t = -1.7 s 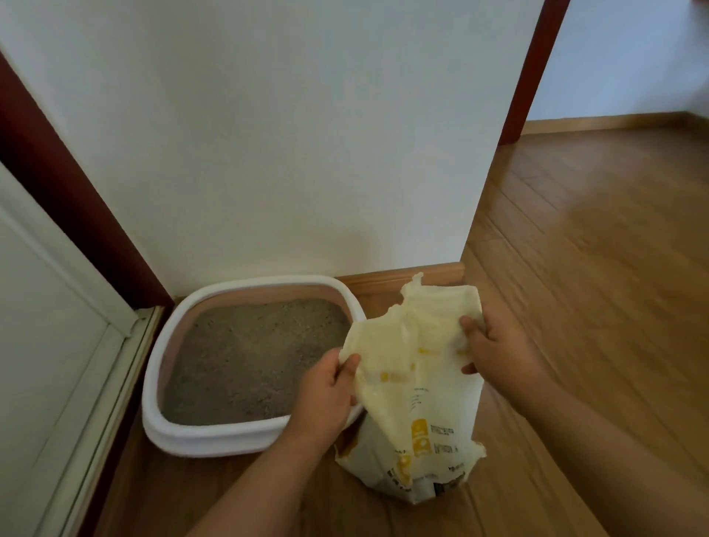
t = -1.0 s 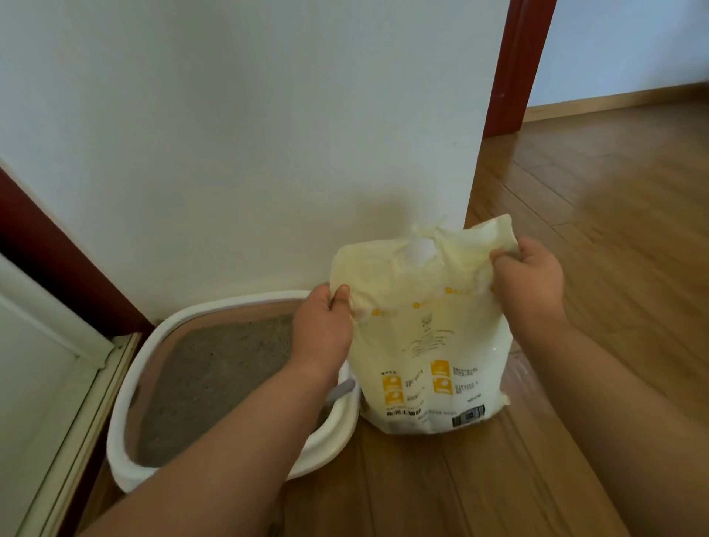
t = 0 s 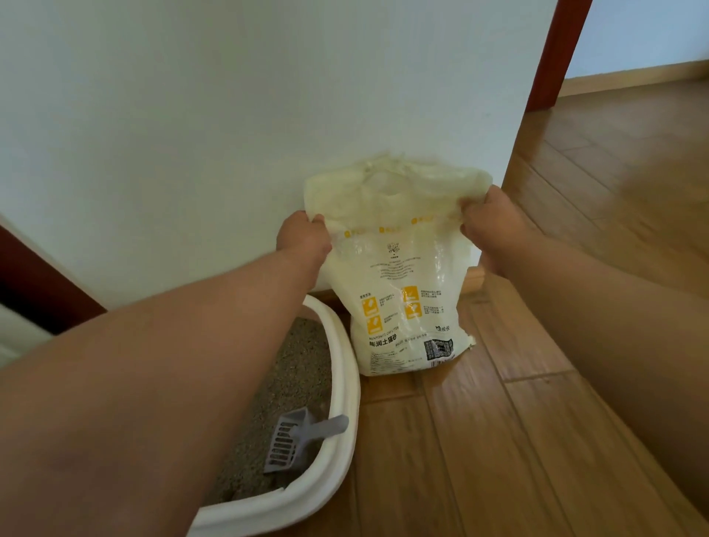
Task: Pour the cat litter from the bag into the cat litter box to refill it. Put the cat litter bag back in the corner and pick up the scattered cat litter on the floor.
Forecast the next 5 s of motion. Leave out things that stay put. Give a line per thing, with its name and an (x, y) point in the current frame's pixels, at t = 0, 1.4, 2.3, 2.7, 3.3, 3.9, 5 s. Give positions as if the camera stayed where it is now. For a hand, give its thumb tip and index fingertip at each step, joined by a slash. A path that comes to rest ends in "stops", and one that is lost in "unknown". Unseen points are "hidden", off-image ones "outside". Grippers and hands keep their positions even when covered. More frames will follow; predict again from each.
pale yellow cat litter bag: (399, 271) (391, 257) stops
left hand: (316, 217)/(321, 222) (323, 278)/(310, 255) (165, 475)/(169, 441) (139, 525)/(136, 487) outside outside outside
right hand: (466, 208)/(451, 200) (423, 245)/(450, 173) (276, 407)/(316, 349) (215, 454)/(245, 406) outside outside outside

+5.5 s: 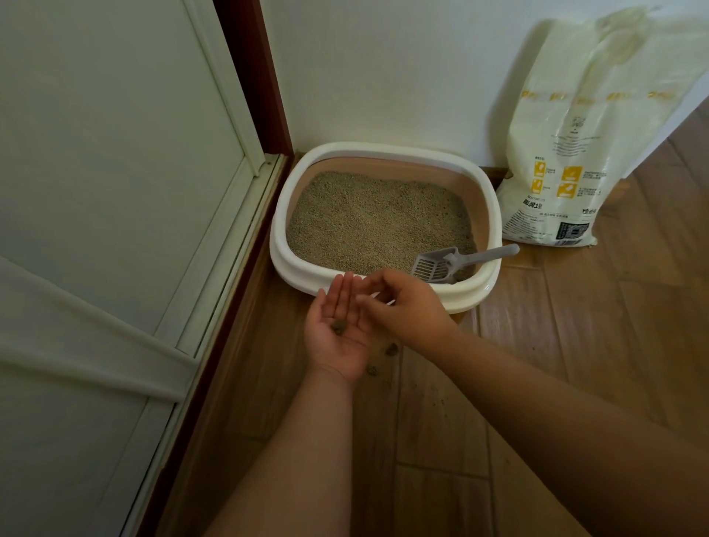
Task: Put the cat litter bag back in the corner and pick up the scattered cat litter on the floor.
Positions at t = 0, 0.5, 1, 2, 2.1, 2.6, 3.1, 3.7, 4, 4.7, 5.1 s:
small gray-brown litter clump: (338, 326) (313, 327) (312, 326) (327, 320) (323, 320) (311, 314) (335, 310) (329, 310) (334, 310) (315, 310) (318, 312)
small gray-brown litter clump: (371, 370) (372, 364) (372, 358) (323, 313) (318, 313) (307, 308) (333, 303) (329, 303) (334, 302) (315, 303) (317, 303)
small gray-brown litter clump: (392, 350) (392, 350) (392, 350) (392, 350) (392, 350) (374, 323) (350, 286) (318, 303) (323, 300) (304, 302) (306, 302)
left hand: (333, 289)/(354, 278) (299, 294)/(322, 279) (300, 294)/(321, 280) (316, 284)/(335, 268) (310, 284)/(330, 267) (300, 278)/(320, 263) (320, 274)/(346, 260) (319, 271)/(344, 257) (320, 269)/(346, 256) (302, 271)/(328, 256) (306, 271)/(332, 257)
right hand: (360, 299)/(360, 289) (376, 363)/(373, 352) (376, 370)/(365, 357) (364, 285)/(361, 284) (376, 317)/(373, 315) (400, 360)/(389, 352) (352, 294)/(346, 278) (397, 333)/(399, 328) (438, 399)/(434, 377) (387, 373)/(376, 345) (401, 353)/(413, 311)

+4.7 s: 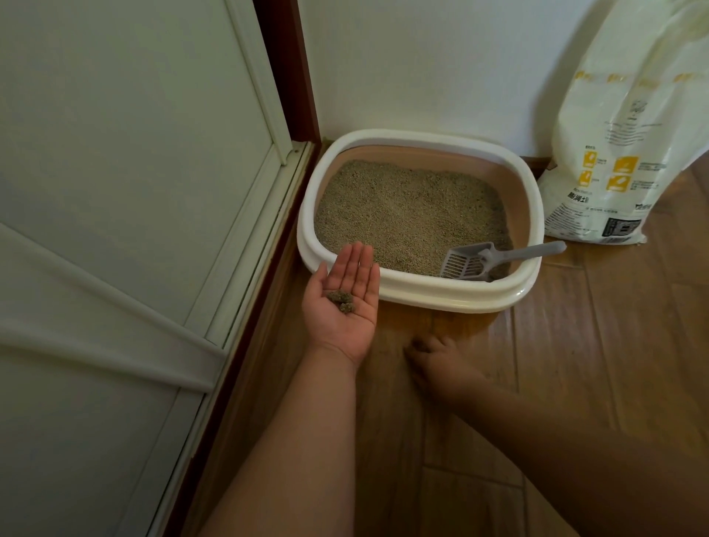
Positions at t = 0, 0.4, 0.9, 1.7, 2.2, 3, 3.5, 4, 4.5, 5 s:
small gray-brown litter clump: (346, 306) (348, 307) (342, 304) (356, 306) (379, 290) (536, 40) hidden hidden hidden hidden
small gray-brown litter clump: (346, 298) (348, 298) (344, 297) (357, 299) (381, 283) (537, 21) hidden hidden hidden hidden
small gray-brown litter clump: (333, 297) (336, 296) (331, 296) (345, 297) (369, 282) outside hidden hidden hidden hidden
left hand: (333, 264)/(361, 250) (337, 264)/(365, 250) (330, 263)/(357, 248) (346, 265)/(372, 250) (366, 249)/(392, 229) outside unknown
right hand: (415, 371)/(404, 342) (430, 352)/(443, 308) (425, 390)/(407, 359) (406, 295)/(409, 295) (422, 228)/(414, 228) outside unknown

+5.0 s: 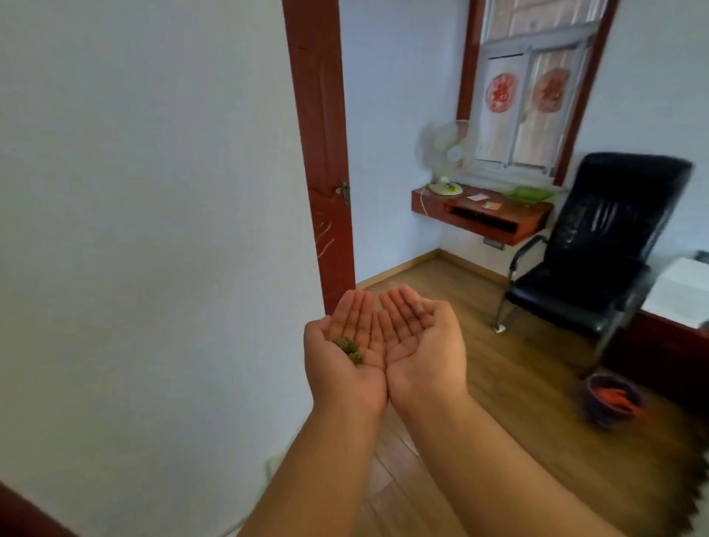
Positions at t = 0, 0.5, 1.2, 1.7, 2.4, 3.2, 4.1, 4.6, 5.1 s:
small gray-brown litter clump: (351, 352) (451, 390) (658, 421) (647, 365) (602, 276) (689, 236) (697, 214) outside outside
left hand: (336, 319)/(359, 295) (445, 351)/(481, 342) (652, 376)/(708, 373) (644, 332)/(685, 328) (605, 256)/(632, 251) (690, 217)/outside (703, 201)/outside outside outside
right hand: (416, 306)/(398, 292) (539, 378)/(524, 356) outside outside (667, 269)/(662, 257) outside outside outside outside

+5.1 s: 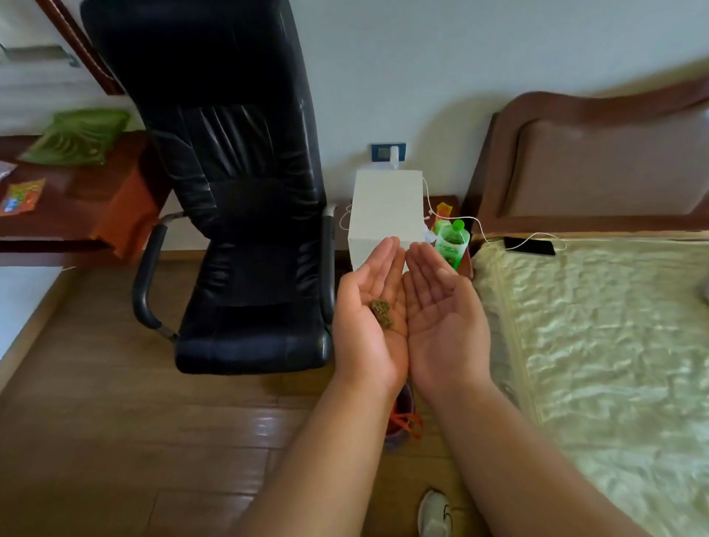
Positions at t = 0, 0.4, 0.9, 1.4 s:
small gray-brown litter clump: (382, 316) (371, 349) (376, 394) (381, 403)
left hand: (369, 272)/(393, 249) (360, 321)/(381, 307) (370, 372)/(385, 366) (367, 398)/(379, 393)
right hand: (439, 275)/(419, 249) (406, 323)/(394, 308) (396, 373)/(388, 364) (382, 393)/(378, 392)

